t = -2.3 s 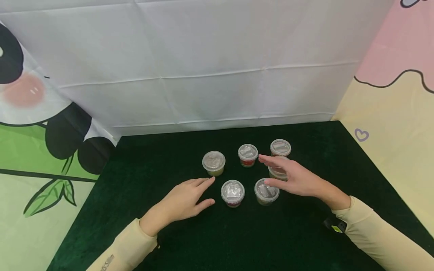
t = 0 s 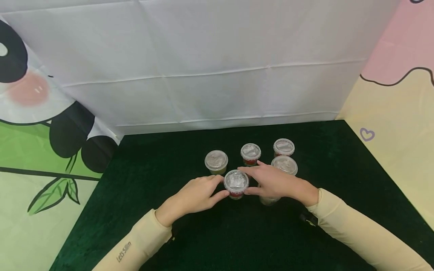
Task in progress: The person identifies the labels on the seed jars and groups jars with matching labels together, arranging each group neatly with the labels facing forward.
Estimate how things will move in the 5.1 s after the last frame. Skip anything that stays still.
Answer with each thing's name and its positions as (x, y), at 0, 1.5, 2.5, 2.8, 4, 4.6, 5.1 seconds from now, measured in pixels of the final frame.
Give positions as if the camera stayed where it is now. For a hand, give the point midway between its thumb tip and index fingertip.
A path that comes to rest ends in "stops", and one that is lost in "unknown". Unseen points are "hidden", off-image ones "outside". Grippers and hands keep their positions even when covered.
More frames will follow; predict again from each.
small seed jar with red label: (236, 184) (234, 158) (232, 155) stops
left hand: (221, 186) (222, 157) (220, 153) (220, 152) (221, 155) (218, 153) (217, 150)
right hand: (236, 180) (235, 148) stops

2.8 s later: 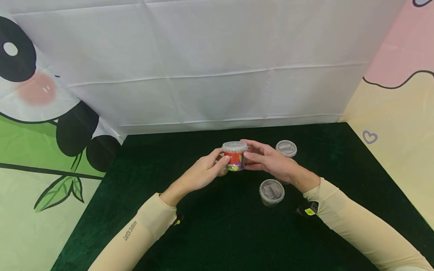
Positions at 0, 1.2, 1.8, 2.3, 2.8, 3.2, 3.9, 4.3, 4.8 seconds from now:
small seed jar with red label: (235, 156) (236, 153) (234, 153) (234, 154) (233, 154) (231, 154) (227, 155) (226, 154) (223, 155)
left hand: (223, 153) (223, 156) (220, 153) (220, 150) (219, 150) (216, 151) (212, 151) (210, 150) (208, 150)
right hand: (237, 146) (237, 146) (237, 144) (236, 146) (235, 146) (233, 146) (230, 146) (229, 146) (226, 146)

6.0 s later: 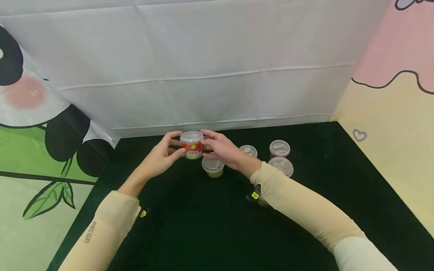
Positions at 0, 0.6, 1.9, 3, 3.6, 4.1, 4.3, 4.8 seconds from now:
small seed jar with red label: (192, 145) (182, 146) (179, 152) stops
left hand: (179, 141) (169, 143) (167, 148) (166, 149) (166, 149) (174, 149) (179, 149) (197, 155)
right hand: (197, 135) (184, 138) (180, 148) (179, 148) (183, 146) (186, 142) (190, 141) (203, 142)

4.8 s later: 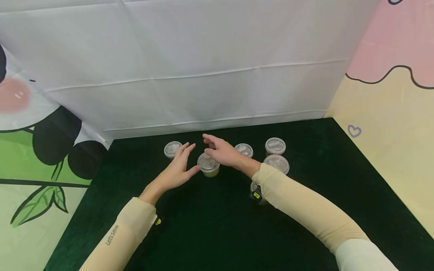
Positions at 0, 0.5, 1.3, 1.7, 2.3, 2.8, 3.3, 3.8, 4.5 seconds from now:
clear jar of yellow seeds: (209, 165) (209, 165) (210, 165) (209, 165) (209, 165) (209, 165) (209, 165) (207, 161) (208, 151)
left hand: (192, 155) (198, 162) (195, 165) (196, 166) (195, 168) (195, 168) (195, 172) (193, 168) (196, 158)
right hand: (198, 142) (206, 149) (211, 160) (210, 161) (210, 161) (209, 162) (210, 162) (208, 159) (210, 148)

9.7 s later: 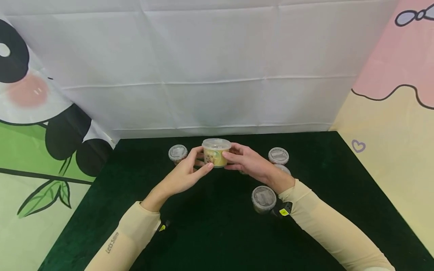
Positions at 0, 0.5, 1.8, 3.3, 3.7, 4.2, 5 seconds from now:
clear jar of yellow seeds: (216, 153) (217, 151) (215, 155) (203, 162) (199, 164) (191, 170) (180, 180)
left hand: (204, 156) (203, 153) (201, 156) (187, 162) (184, 165) (176, 171) (167, 179)
right hand: (217, 150) (219, 146) (220, 146) (208, 152) (203, 155) (196, 162) (183, 170)

